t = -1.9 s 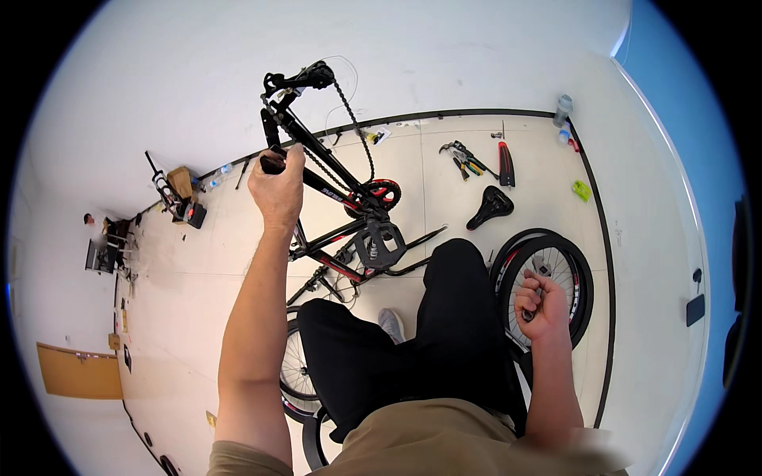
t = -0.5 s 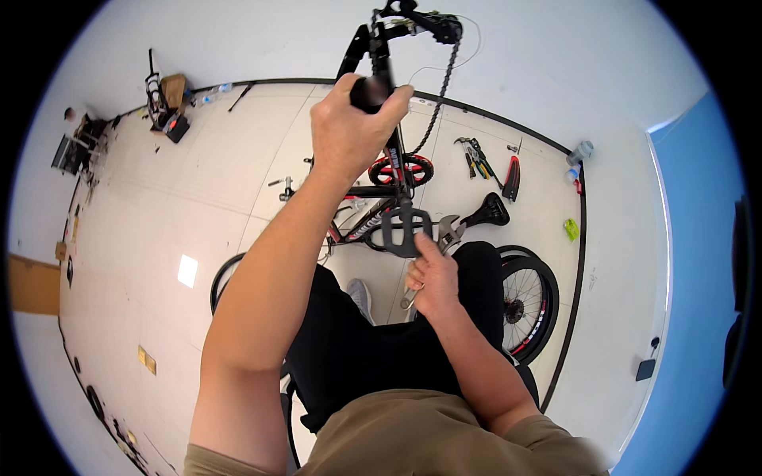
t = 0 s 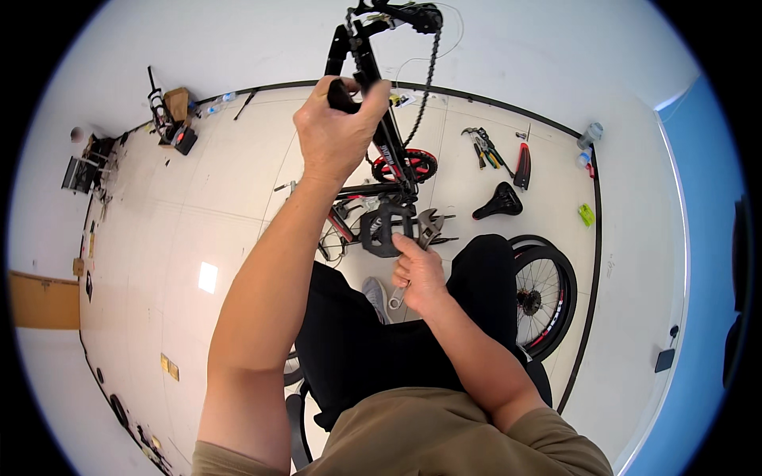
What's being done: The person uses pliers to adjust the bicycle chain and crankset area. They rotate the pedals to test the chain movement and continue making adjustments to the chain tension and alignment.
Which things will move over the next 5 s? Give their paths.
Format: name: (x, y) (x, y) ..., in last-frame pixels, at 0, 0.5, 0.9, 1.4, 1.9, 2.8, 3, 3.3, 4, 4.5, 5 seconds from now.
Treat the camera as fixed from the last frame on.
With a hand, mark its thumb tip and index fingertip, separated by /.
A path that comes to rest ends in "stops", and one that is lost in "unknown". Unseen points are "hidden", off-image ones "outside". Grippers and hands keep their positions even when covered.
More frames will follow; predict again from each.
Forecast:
black and red bicycle frame: (393, 164) (396, 165) (392, 162) (400, 144) (395, 141) (389, 145) stops
adjustable wrench: (417, 252) (493, 243) (486, 238) (429, 219) (407, 237) (384, 250) (383, 250) (382, 250) (389, 262) (399, 264) (411, 265)
black pedal on crank arm: (388, 231) (462, 225) (457, 221) (420, 206) (379, 209) (346, 230) (347, 232) (349, 234) (363, 245) (375, 248) (385, 250)
left hand: (387, 85)/(360, 100) (387, 85)/(360, 96) (391, 80)/(364, 91) (369, 59)/(348, 73) (377, 64)/(348, 79) (390, 65)/(364, 79) (394, 65)/(366, 81) (394, 63)/(368, 73) (397, 63)/(369, 69) (397, 63)/(370, 77) (398, 63)/(369, 70)
right hand: (398, 235)/(412, 250) (472, 227)/(478, 237) (465, 227)/(468, 232) (400, 219)/(402, 222) (386, 228)/(397, 245) (362, 241)/(376, 252) (361, 242)/(376, 252) (358, 247)/(374, 255) (367, 255)/(380, 259) (378, 257)/(390, 261) (392, 257)/(403, 261)

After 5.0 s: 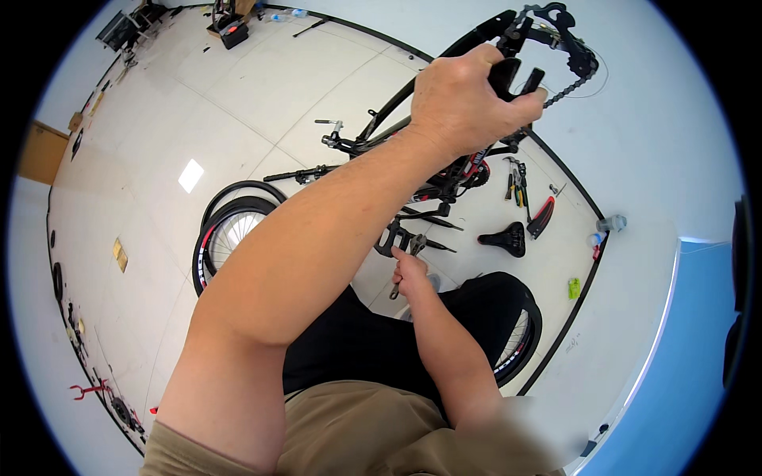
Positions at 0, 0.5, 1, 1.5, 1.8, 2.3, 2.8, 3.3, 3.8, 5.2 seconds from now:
black and red bicycle frame: (470, 169) (474, 163) (473, 161) (481, 155) (470, 157) (461, 160) (463, 158) (467, 155) (469, 152) (457, 163)
adjustable wrench: (407, 263) (411, 265) (419, 267) (421, 267) (428, 270) (439, 273) (449, 274) (460, 279) (462, 280) (458, 256)
black pedal on crank arm: (392, 240) (395, 240) (405, 244) (409, 245) (417, 248) (428, 250) (440, 254) (452, 256) (455, 257) (452, 235)
left hand: (534, 102)/(497, 84) (526, 96)/(493, 81) (529, 96)/(491, 79) (523, 84)/(485, 77) (527, 89)/(492, 77) (528, 90)/(490, 78) (525, 87)/(489, 78) (526, 87)/(488, 80) (520, 83)/(485, 75) (492, 96)/(463, 94)
right hand: (393, 248)/(401, 256) (396, 249)/(404, 257) (406, 251)/(413, 258) (413, 251)/(415, 257) (421, 253)/(425, 258) (434, 256)/(437, 262) (444, 259)/(447, 262) (456, 259)/(457, 264) (459, 261)/(463, 268) (453, 238)/(453, 246)

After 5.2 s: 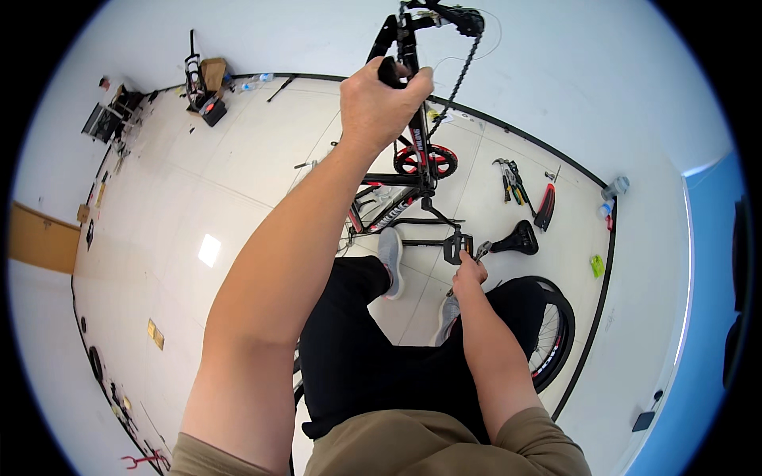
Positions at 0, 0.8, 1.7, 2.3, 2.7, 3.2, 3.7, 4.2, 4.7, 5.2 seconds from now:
adjustable wrench: (470, 267) (484, 264) (489, 264) (496, 263) (497, 261) (492, 259) (485, 255) (484, 249) stops
black pedal on crank arm: (458, 248) (471, 246) (479, 242) (487, 237) (489, 234) (484, 232) (478, 229) stops
left hand: (427, 77)/(403, 87) (433, 75)/(406, 84) (424, 71)/(400, 83) (423, 69)/(399, 79) (420, 68)/(392, 78) (406, 65)/(381, 82) (394, 62)/(370, 77) (391, 60)/(370, 77) (395, 60)/(375, 78) (412, 69)/(385, 78)
right hand: (461, 250)/(463, 258) (479, 248)/(478, 255) (482, 247)/(485, 252) (491, 244)/(493, 250) (493, 241)/(494, 247) (488, 240)/(490, 247) (484, 236)/(485, 245) (483, 234)/(482, 239) (478, 231)/(476, 237) (492, 228)/(476, 232)

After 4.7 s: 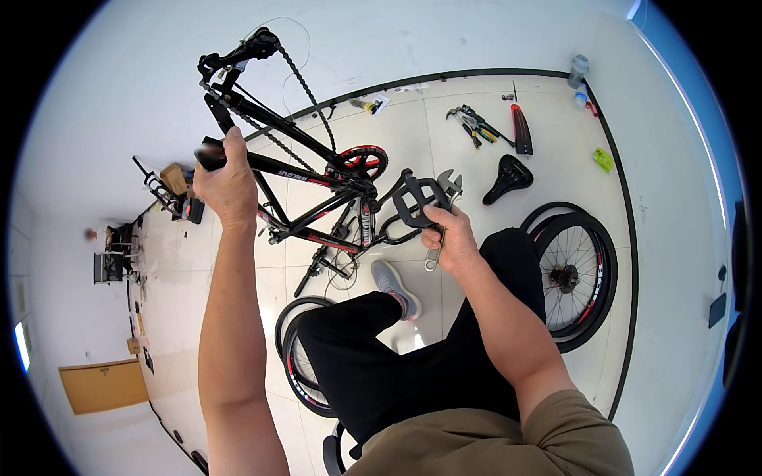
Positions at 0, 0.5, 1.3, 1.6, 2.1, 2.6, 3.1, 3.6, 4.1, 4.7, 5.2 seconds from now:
black and red bicycle frame: (319, 180) (311, 184) (304, 191) (303, 190) (301, 192) (301, 187) (298, 184) stops
adjustable wrench: (443, 219) (443, 218) (436, 221) (434, 221) (422, 223) (408, 229) (396, 235) (388, 242) (380, 248) (370, 252) (363, 259)
black pedal on crank arm: (420, 201) (422, 202) (415, 204) (412, 203) (395, 205) (379, 213) (364, 222) (353, 229) (343, 236) (334, 244) (325, 253)
left hand: (234, 128)/(235, 151) (249, 126)/(244, 143) (244, 123)/(245, 141) (244, 123)/(247, 142) (251, 126)/(250, 141) (254, 126)/(252, 139) (255, 125)/(252, 143) (253, 125)/(252, 143) (253, 123)/(251, 141) (251, 123)/(249, 140) (243, 117)/(245, 140)
right hand: (429, 207)/(432, 212) (440, 196)/(427, 209) (437, 195)/(421, 202) (432, 196)/(417, 211) (415, 199)/(405, 216) (402, 207)/(389, 227) (386, 219)/(386, 241) (371, 231)/(369, 244) (360, 238)/(361, 250) (349, 248)/(354, 257) (340, 257)/(350, 264)

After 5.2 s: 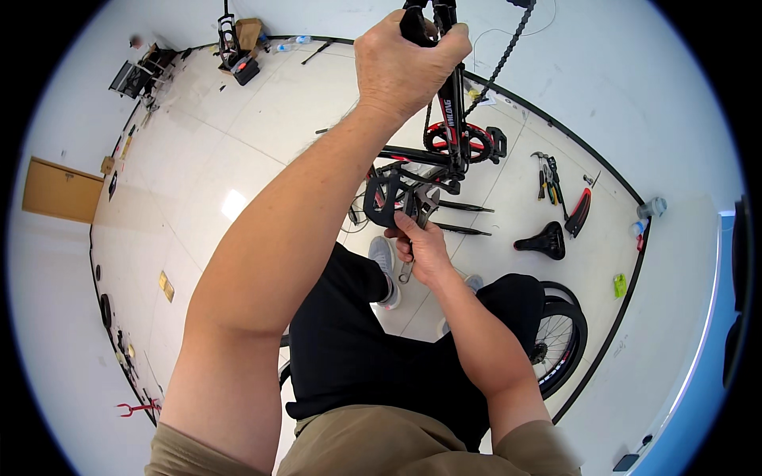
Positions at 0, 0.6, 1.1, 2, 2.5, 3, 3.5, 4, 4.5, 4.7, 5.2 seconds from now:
black and red bicycle frame: (452, 126) (452, 124) (452, 124) (450, 121) (450, 126) (451, 126) (448, 125) (453, 126) (450, 128) (448, 127) (439, 138)
adjustable wrench: (418, 230) (410, 230) (408, 231) (411, 235) (412, 237) (422, 244) (427, 247) (442, 252) (459, 257) (462, 258) (472, 259)
black pedal on crank arm: (386, 200) (378, 204) (376, 207) (380, 216) (383, 219) (398, 225) (404, 228) (422, 233) (440, 237) (444, 237) (456, 238)
left hand: (462, 30)/(435, 47) (463, 31)/(436, 48) (463, 31)/(439, 48) (464, 30)/(435, 46) (467, 30)/(436, 46) (466, 32)/(436, 49) (467, 33)/(437, 51) (465, 32)/(437, 47) (468, 33)/(439, 48) (472, 33)/(442, 46) (480, 42)/(444, 41)
right hand: (400, 213)/(401, 225) (390, 218)/(392, 230) (386, 220)/(390, 232) (389, 228)/(393, 236) (392, 230)/(396, 237) (402, 235)/(407, 241) (408, 238)/(413, 243) (423, 241)/(427, 246) (443, 245)/(448, 250) (447, 245)/(451, 250) (462, 246)/(464, 252)

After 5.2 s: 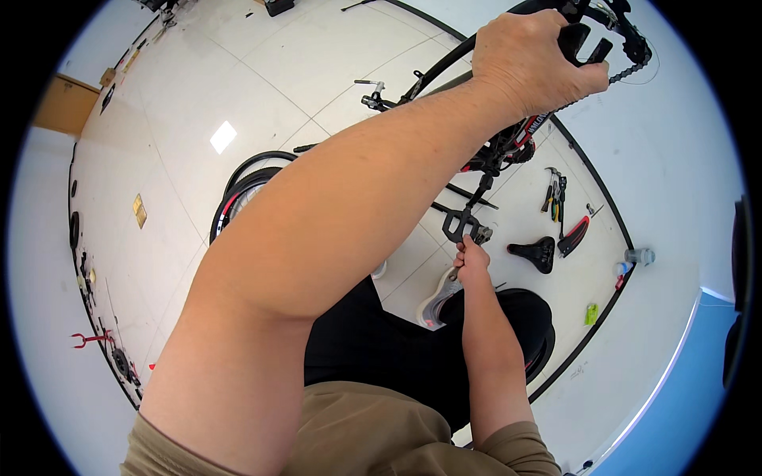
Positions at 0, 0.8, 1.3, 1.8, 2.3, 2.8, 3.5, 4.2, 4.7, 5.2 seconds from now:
black and red bicycle frame: (518, 137) (539, 131) (534, 134) (540, 135) (529, 129) (538, 137) (525, 136) stops
adjustable wrench: (472, 251) (478, 256) (479, 254) (487, 253) (492, 256) (504, 261) (512, 265) (518, 266) (511, 264) (506, 254)
black pedal on crank arm: (461, 226) (470, 232) (476, 231) (484, 232) (492, 234) (504, 240) (513, 242) (524, 240) (517, 237) (517, 229)
left hand: (597, 75)/(559, 54) (588, 71)/(549, 53) (562, 53)/(524, 47) (568, 52)/(534, 49) (568, 52)/(530, 44) (578, 63)/(542, 51) (588, 72)/(553, 59) (582, 68)/(546, 56) (559, 45)/(520, 40) (553, 32)/(520, 34)
right hand: (465, 235)/(466, 242) (474, 239)/(475, 248) (480, 238)/(476, 243) (488, 239)/(485, 244) (497, 241)/(495, 248) (508, 244)/(507, 252) (520, 247)/(516, 251) (533, 251)/(523, 253) (525, 247)/(516, 249) (521, 241)/(514, 239)

